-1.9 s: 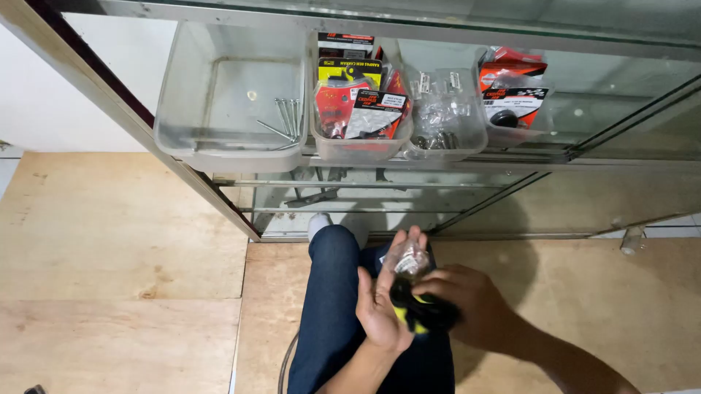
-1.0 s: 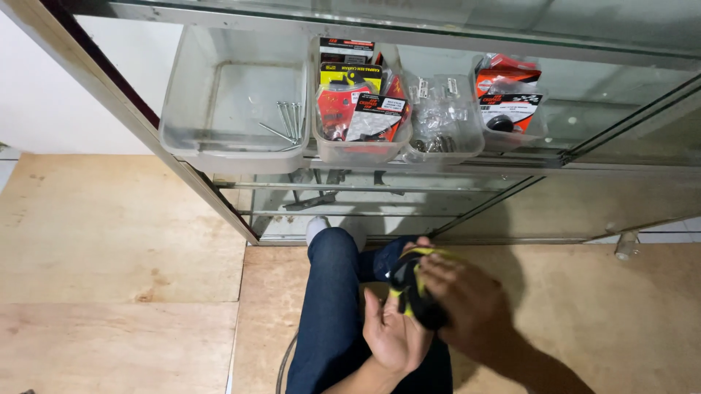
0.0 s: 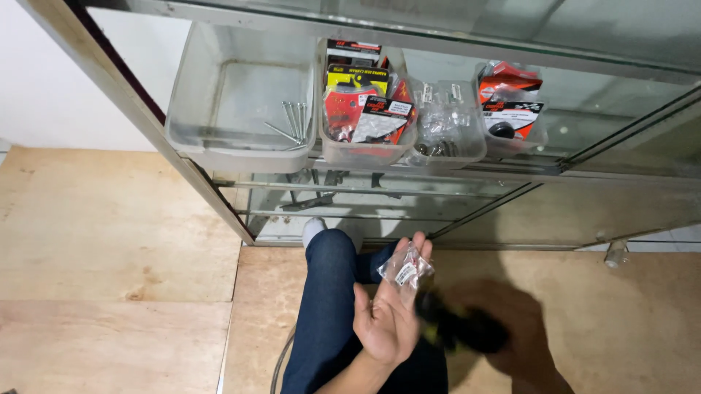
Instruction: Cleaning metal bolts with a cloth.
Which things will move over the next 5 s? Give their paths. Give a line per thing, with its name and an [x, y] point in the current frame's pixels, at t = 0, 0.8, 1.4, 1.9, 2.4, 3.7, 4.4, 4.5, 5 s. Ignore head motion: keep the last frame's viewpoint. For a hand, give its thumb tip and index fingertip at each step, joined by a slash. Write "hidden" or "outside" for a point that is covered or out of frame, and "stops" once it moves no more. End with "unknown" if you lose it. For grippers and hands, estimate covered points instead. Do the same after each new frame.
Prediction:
yellow and grey cloth with black trim: [458, 325] [437, 325] [455, 280] [440, 281] [437, 283] [397, 305] [382, 275] [380, 274] [374, 273]
small clear plastic parts bag: [406, 269] [418, 296] [393, 257] [403, 265] [402, 263] [360, 258] [353, 129] [385, 142] [402, 118]
left hand: [356, 283]/[406, 242] [407, 294]/[427, 295] [377, 261]/[392, 238] [386, 268]/[407, 248] [386, 266]/[408, 247] [330, 258]/[358, 237] [342, 143]/[344, 114] [383, 158]/[394, 126] [453, 99]/[454, 90]
right hand: [458, 338]/[447, 318] [449, 318]/[436, 286] [453, 283]/[459, 268] [441, 287]/[449, 272] [440, 290]/[445, 280] [400, 298]/[400, 299] [392, 272]/[387, 258] [391, 271]/[384, 258] [385, 264]/[374, 259]

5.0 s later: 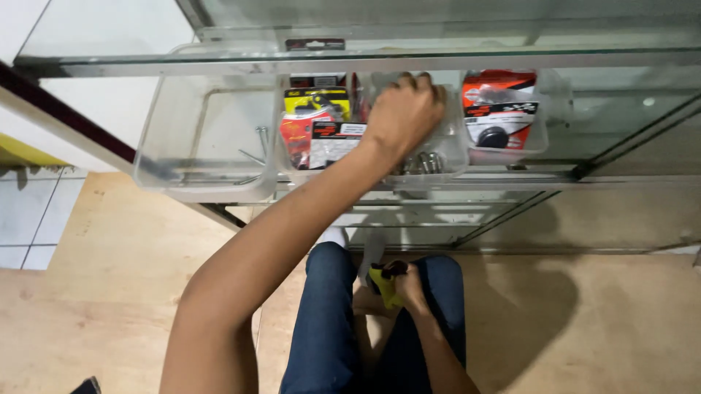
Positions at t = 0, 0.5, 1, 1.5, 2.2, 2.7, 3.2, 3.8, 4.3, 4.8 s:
yellow and grey cloth with black trim: [386, 282] [382, 283] [384, 283] [382, 283] [383, 282] [383, 282] [412, 249] [393, 269] [406, 284] [392, 306]
small clear plastic parts bag: [332, 140] [366, 115] [392, 96] stops
long silver bolt: [253, 156] [253, 156] [253, 156] [253, 156] hidden hidden [279, 235] hidden hidden [356, 271]
left hand: [420, 105]/[421, 95] [416, 117]/[418, 111] [432, 133]/[439, 127] [377, 98]/[382, 87] [238, 184]/[248, 142] [233, 160]/[240, 157] [279, 251]/[293, 250] [368, 302]/[376, 308] [338, 311]/[359, 307] [350, 326]/[357, 309]
right hand: [398, 274]/[386, 268] [391, 274]/[383, 269] [392, 270]/[383, 268] [393, 278]/[383, 269] [393, 277]/[384, 265] [394, 278]/[385, 265] [423, 258]/[423, 244] [390, 286]/[404, 240] [399, 327]/[421, 285] [393, 326]/[414, 280]

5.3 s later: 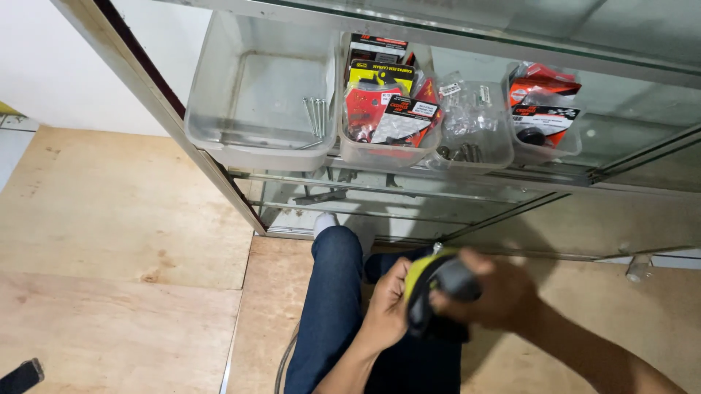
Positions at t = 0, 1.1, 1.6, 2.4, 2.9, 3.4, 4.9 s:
yellow and grey cloth with black trim: [438, 291] [436, 277] [454, 260] [442, 287] [462, 252] [467, 258] [448, 281]
long silver bolt: [436, 250] [430, 239] [423, 249] [419, 244] [429, 254] [431, 261] hidden
left hand: [420, 278]/[422, 282] [419, 266]/[426, 265] [418, 266]/[429, 269] [419, 276]/[429, 258] [426, 278]/[433, 269] [425, 278]/[432, 290] [414, 294]/[428, 283]
right hand: [448, 275]/[449, 257] [450, 273]/[430, 265] [458, 252]/[449, 230] [448, 288]/[436, 282] [469, 255]/[472, 234] [471, 247]/[472, 224] [452, 284]/[446, 269]

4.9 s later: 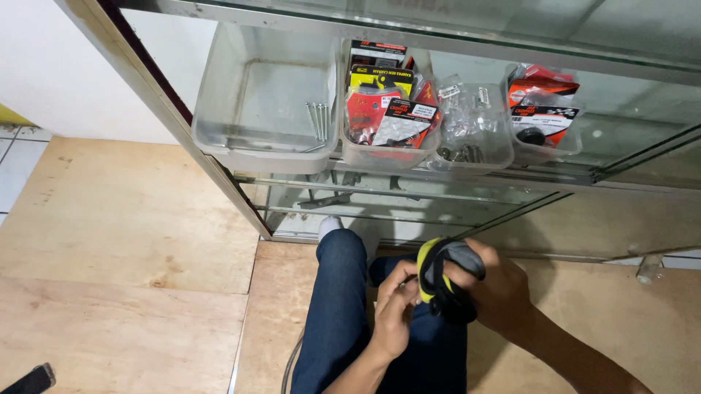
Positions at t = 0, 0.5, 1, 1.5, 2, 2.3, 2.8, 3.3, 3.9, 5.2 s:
yellow and grey cloth with black trim: [447, 276] [458, 262] [490, 241] [479, 229] [473, 239] [459, 247] [476, 230] [490, 224] [452, 261] [485, 238]
long silver bolt: hidden hidden [418, 257] [424, 246] [422, 248] [431, 270] [434, 264] [431, 261] [415, 249] [427, 265]
left hand: [413, 289]/[427, 279] [428, 276]/[436, 288] [416, 274]/[432, 289] [428, 268]/[443, 268] [425, 274]/[436, 279] [424, 276]/[435, 287] [421, 276]/[427, 296] [418, 276]/[425, 295] [416, 270]/[414, 276] [423, 281]/[427, 293]
right hand: [450, 279]/[444, 264] [456, 265]/[440, 257] [488, 245]/[490, 231] [487, 231]/[474, 218] [472, 246]/[485, 216] [461, 265]/[472, 227] [474, 237]/[487, 205] [457, 265]/[472, 231] [452, 260]/[463, 237] [458, 273]/[469, 236]

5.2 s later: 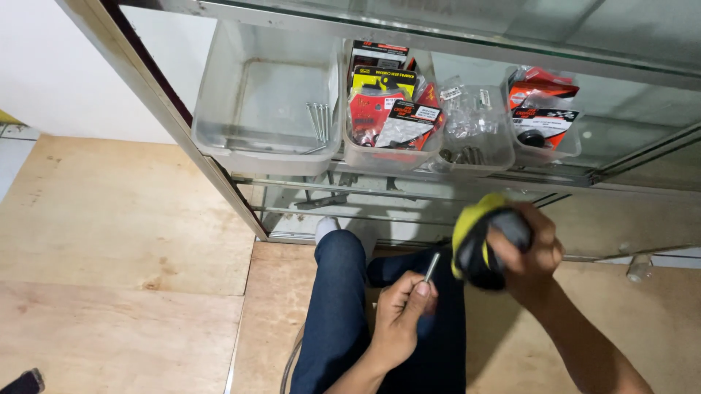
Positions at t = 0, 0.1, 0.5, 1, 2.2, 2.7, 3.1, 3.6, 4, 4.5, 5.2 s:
yellow and grey cloth with black trim: [487, 241] [477, 266] [488, 265] [497, 260] [503, 226] [385, 264] [386, 257] stops
long silver bolt: [432, 268] [430, 268] [427, 268] [432, 275] [449, 291] [503, 175] [495, 166] [488, 159] [490, 155] [492, 149] [492, 149]
left hand: [428, 285]/[432, 296] [428, 283]/[431, 293] [428, 288]/[434, 298] [431, 301]/[441, 291] [428, 292]/[437, 292] [493, 173]/[507, 165] [496, 106]/[487, 107] [481, 122]/[479, 117] [507, 132]/[496, 128] [308, 96]/[295, 93] [302, 149]/[292, 148]
right hand: [461, 276]/[471, 239] [465, 282]/[474, 244] [448, 310]/[464, 272] [452, 302]/[473, 260] [525, 225]/[537, 215] [396, 270]/[391, 252] [387, 261]/[394, 243] [392, 263]/[395, 242] [391, 263]/[394, 242] stops

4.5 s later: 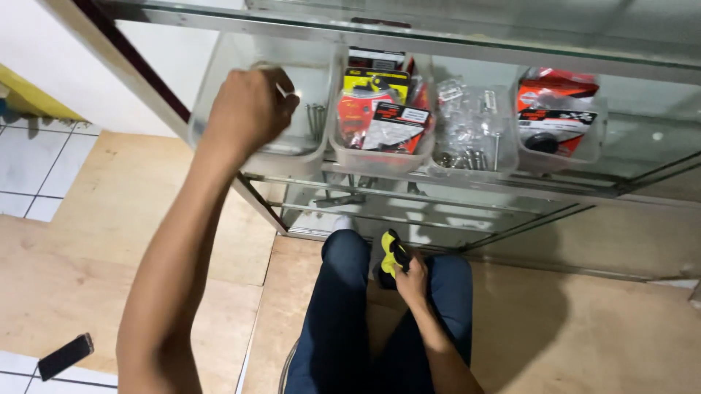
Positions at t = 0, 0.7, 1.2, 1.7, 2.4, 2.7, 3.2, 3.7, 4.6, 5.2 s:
yellow and grey cloth with black trim: [391, 258] [393, 256] [399, 255] [406, 261] [417, 298] [459, 249] [450, 255] [445, 266] [417, 297] [430, 293]
long silver bolt: hidden hidden [294, 123] [389, 220] [430, 252] [411, 262] [418, 275] [416, 271] [423, 254] hidden
left hand: [294, 96]/[283, 93] [302, 147]/[293, 145] [263, 117]/[277, 114] [371, 248]/[378, 243] [401, 275]/[404, 282] [399, 278]/[403, 290] [400, 284]/[400, 304] [403, 289]/[405, 296] [397, 276]/[398, 290] [404, 285]/[405, 304]
right hand: [396, 262]/[399, 248] [396, 260]/[402, 244] [400, 260]/[405, 245] [420, 255]/[421, 248] [411, 295]/[420, 295] [449, 252]/[457, 238] [442, 256]/[453, 248] [439, 264]/[446, 262] [414, 293]/[418, 288] [424, 295]/[428, 292]

